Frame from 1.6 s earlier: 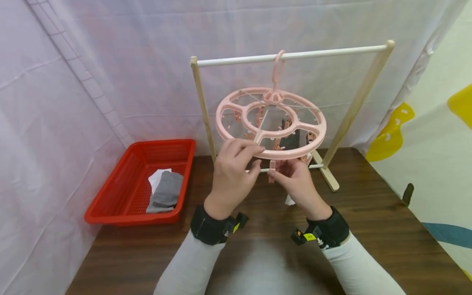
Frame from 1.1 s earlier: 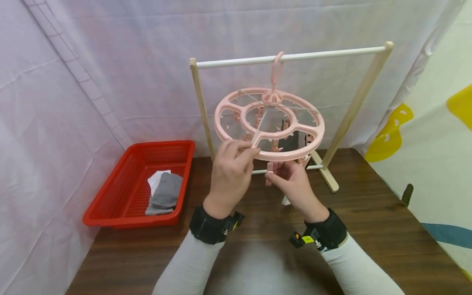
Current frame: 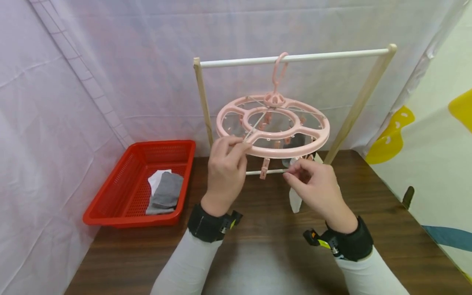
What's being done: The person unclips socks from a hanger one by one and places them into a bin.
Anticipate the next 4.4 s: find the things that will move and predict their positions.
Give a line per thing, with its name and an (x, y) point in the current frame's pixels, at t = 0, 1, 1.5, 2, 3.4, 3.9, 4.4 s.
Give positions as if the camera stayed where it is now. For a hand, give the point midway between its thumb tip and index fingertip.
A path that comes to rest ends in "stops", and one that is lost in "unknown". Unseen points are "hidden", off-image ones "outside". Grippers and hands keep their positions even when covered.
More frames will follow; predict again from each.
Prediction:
right hand: (284, 173) (317, 142) (312, 145) (301, 150) (296, 152) (303, 150) (308, 148)

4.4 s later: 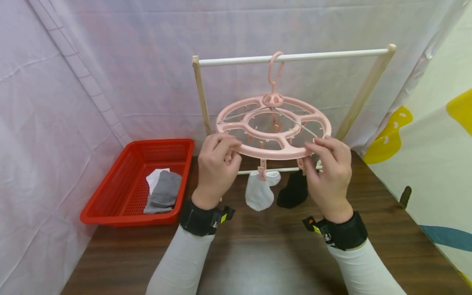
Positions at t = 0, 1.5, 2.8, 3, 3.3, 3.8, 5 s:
white sock: (260, 191) (261, 189) (262, 196) (262, 197) (261, 198) (263, 200) (264, 203)
left hand: (235, 147) (264, 182) (264, 191) stops
right hand: (304, 148) (299, 151) (282, 174) (272, 179) (267, 177) (262, 177) (265, 173)

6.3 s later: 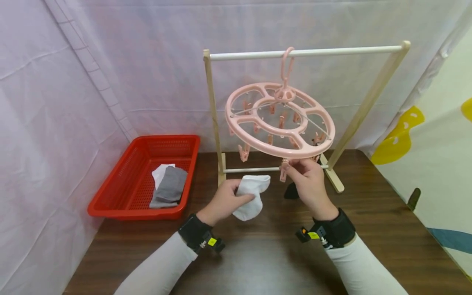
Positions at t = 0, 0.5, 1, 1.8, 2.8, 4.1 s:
white sock: (250, 197) (222, 180) (185, 166) (172, 176) (175, 186) (175, 186)
left hand: (252, 192) (224, 175) (186, 160) (173, 168) (179, 157) (263, 145)

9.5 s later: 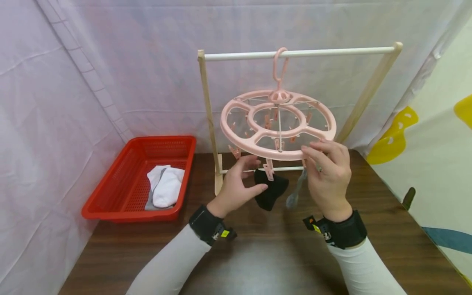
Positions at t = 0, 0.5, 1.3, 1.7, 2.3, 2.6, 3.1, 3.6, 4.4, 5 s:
black sock: (270, 189) (265, 191) (261, 199) stops
left hand: (260, 171) (268, 187) (264, 198) (263, 197) (264, 197) (264, 198) (265, 200) (265, 200) (266, 198) (262, 200)
right hand: (301, 150) (298, 150) (293, 155) (285, 168) (262, 183) (260, 179) (263, 173) (264, 171) (264, 170) (268, 169)

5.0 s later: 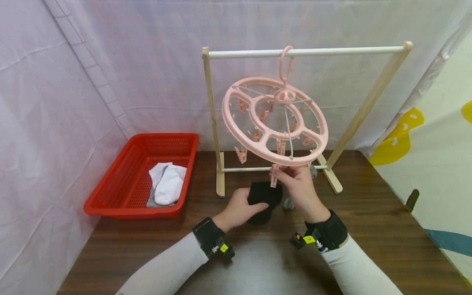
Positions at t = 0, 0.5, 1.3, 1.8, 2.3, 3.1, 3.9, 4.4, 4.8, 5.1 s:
black sock: (263, 202) (243, 199) (192, 173) (166, 166) (172, 178) (169, 183) (162, 185) stops
left hand: (265, 200) (247, 197) (198, 167) (170, 157) (173, 174) (164, 174) (221, 158) (256, 151) (261, 152) (262, 154)

